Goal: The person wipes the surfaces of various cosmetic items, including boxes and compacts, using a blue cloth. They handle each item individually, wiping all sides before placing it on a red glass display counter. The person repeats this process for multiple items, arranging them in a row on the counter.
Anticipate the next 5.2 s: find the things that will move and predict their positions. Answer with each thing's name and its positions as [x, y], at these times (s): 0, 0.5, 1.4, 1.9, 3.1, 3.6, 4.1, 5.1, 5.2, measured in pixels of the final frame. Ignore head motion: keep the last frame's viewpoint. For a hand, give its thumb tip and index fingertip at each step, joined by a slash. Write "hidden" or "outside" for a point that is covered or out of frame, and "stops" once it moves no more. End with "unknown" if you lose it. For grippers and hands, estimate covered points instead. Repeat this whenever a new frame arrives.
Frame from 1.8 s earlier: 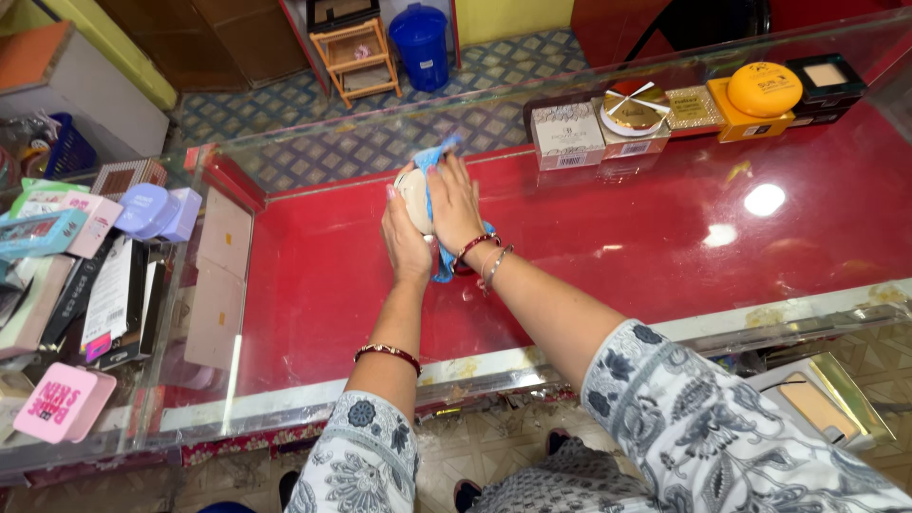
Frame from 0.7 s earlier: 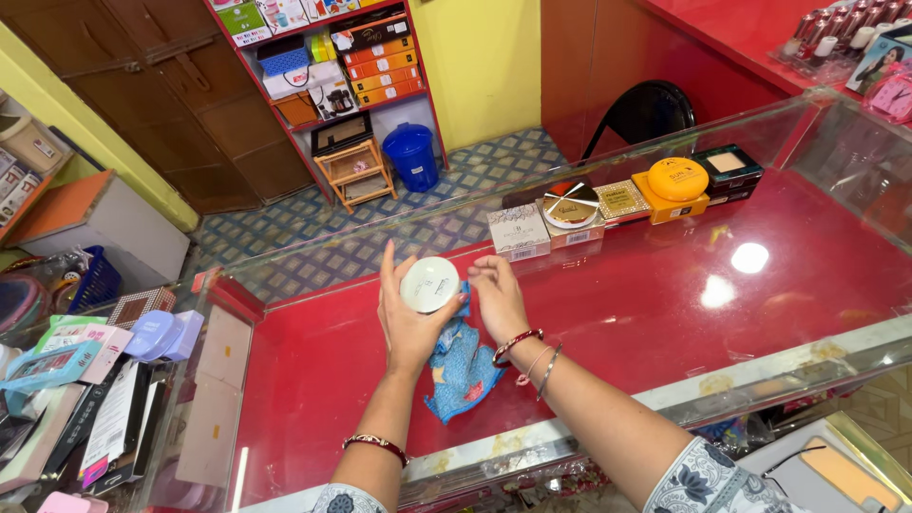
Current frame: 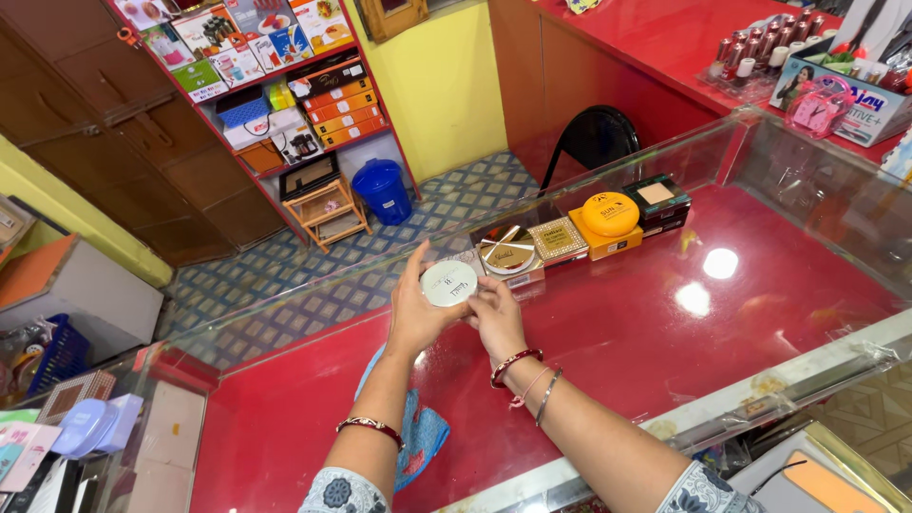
round white compact: [449, 282] [463, 268] [466, 267] [462, 267] [427, 279] stops
blue cloth: [419, 432] [419, 432] [419, 432] [419, 432] [350, 467] [157, 425] [116, 399] [182, 394] [195, 395]
square patterned gold compact: [77, 395] [77, 395] [77, 395] [77, 395] [77, 395] hidden hidden [119, 342] [112, 340]
left hand: [471, 306]/[427, 241] [480, 286]/[429, 246] [441, 282]/[423, 262] [446, 288]/[428, 267] [275, 359]/[269, 334] [141, 358]/[108, 342] [159, 366]/[116, 353] [157, 360]/[110, 341] [154, 356]/[104, 337]
right hand: [472, 297]/[475, 281] [473, 315]/[489, 279] [482, 303]/[485, 268] [481, 303]/[480, 269] [347, 418]/[318, 401] [188, 371]/[157, 371] [149, 359]/[130, 355] [202, 358]/[183, 355] [216, 357]/[197, 354]

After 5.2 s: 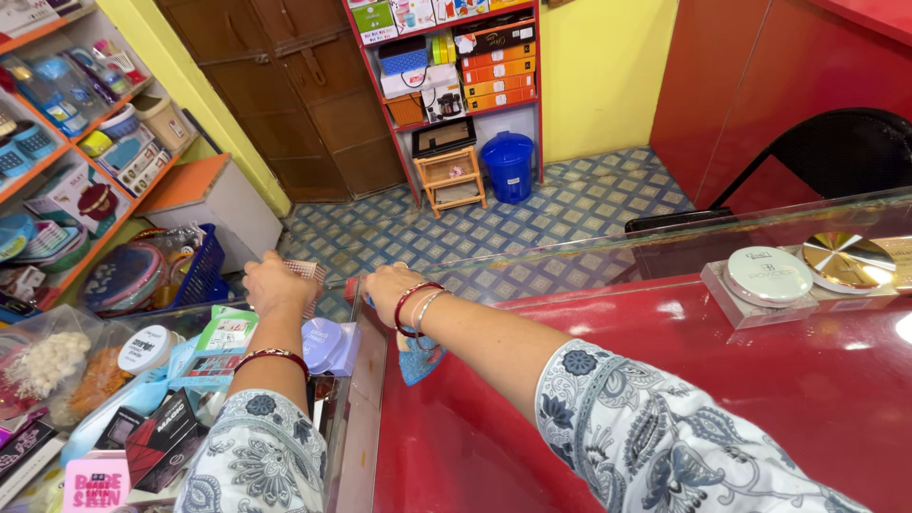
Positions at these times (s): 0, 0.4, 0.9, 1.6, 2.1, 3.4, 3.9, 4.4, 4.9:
blue cloth: [418, 356] [449, 360] [489, 363] [560, 345] [527, 343] [494, 353] [532, 384] [516, 374] [497, 337]
square patterned gold compact: [301, 271] [321, 261] [482, 300] [533, 369] [528, 371] hidden [537, 355] stops
left hand: [323, 293]/[279, 264] [349, 273]/[298, 241] [499, 327]/[465, 269] [573, 403]/[504, 316] [567, 385]/[499, 326] [543, 379]/[462, 332] [550, 389]/[488, 321] [533, 379]/[484, 327] [573, 407]/[486, 330]
right hand: [390, 309]/[369, 302] [429, 310]/[406, 296] [519, 392]/[517, 316] [590, 342]/[570, 305] [539, 354]/[531, 327] [498, 359]/[507, 309] [553, 399]/[544, 354] [530, 389]/[531, 339] [505, 334]/[512, 296]

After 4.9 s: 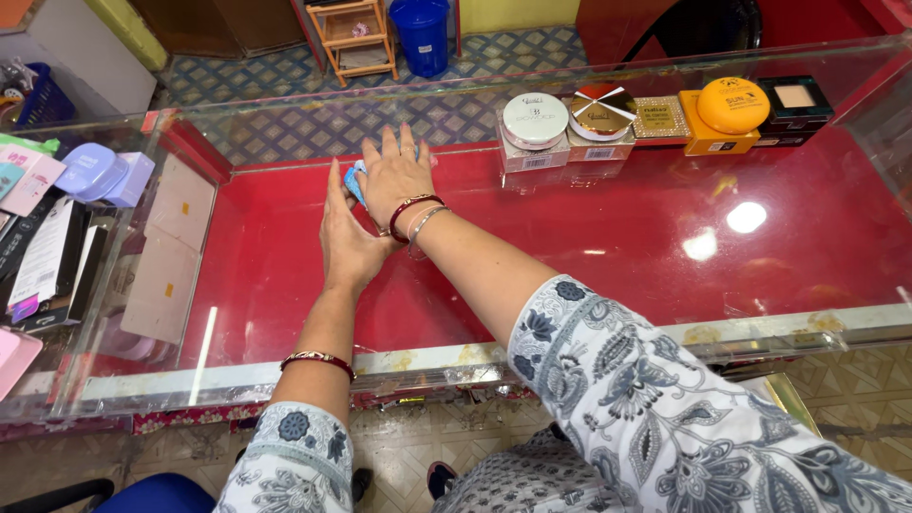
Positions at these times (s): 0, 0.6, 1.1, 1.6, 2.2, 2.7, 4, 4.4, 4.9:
blue cloth: [355, 180] [374, 215] [367, 179] [387, 188] [360, 179] [384, 174] [433, 175] [449, 189] [391, 212]
square patterned gold compact: [380, 188] [378, 190] [370, 209] [386, 220] [384, 214] [382, 210] [404, 205] [419, 211] [389, 228]
left hand: [413, 237]/[330, 160] [391, 220]/[342, 163] [407, 232]/[351, 170] [419, 232]/[347, 155] [409, 232]/[378, 184] [412, 227]/[370, 180] [422, 225]/[383, 175] [438, 249]/[373, 165] [430, 242]/[344, 159]
right hand: [357, 172]/[369, 137] [384, 222]/[391, 175] [370, 172]/[389, 133] [386, 188]/[392, 165] [366, 179]/[379, 146] [395, 171]/[404, 158] [428, 169]/[433, 169] [449, 191]/[445, 175] [400, 210]/[406, 174]

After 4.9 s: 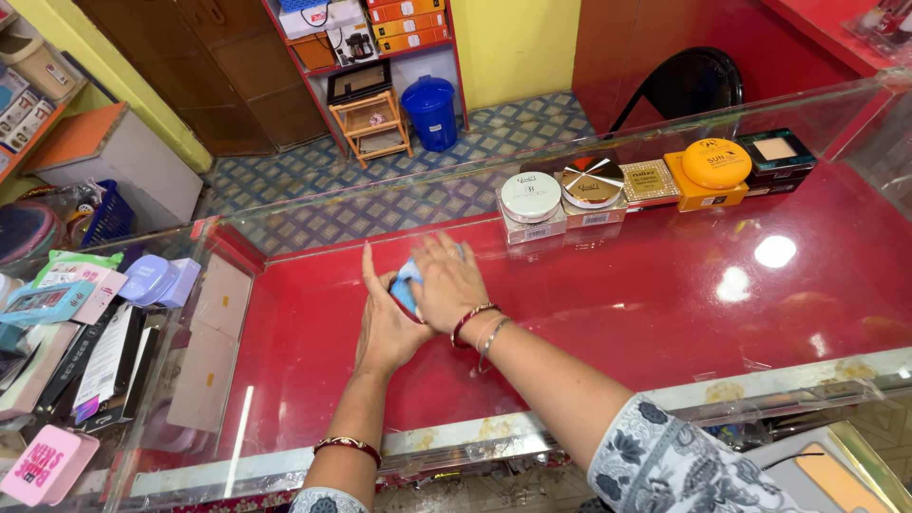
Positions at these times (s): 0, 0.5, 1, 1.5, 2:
blue cloth: [406, 286] [401, 268] [415, 272] [417, 255] [418, 264]
square patterned gold compact: [403, 304] [466, 289] [413, 253] stops
left hand: [444, 314]/[360, 244] [417, 289]/[361, 239] [430, 296]/[398, 241] [430, 280]/[393, 251] [423, 273]/[382, 242]
right hand: [414, 284]/[418, 250] [401, 292]/[411, 261] [419, 284]/[433, 245] [421, 266]/[437, 223] [426, 279]/[437, 233]

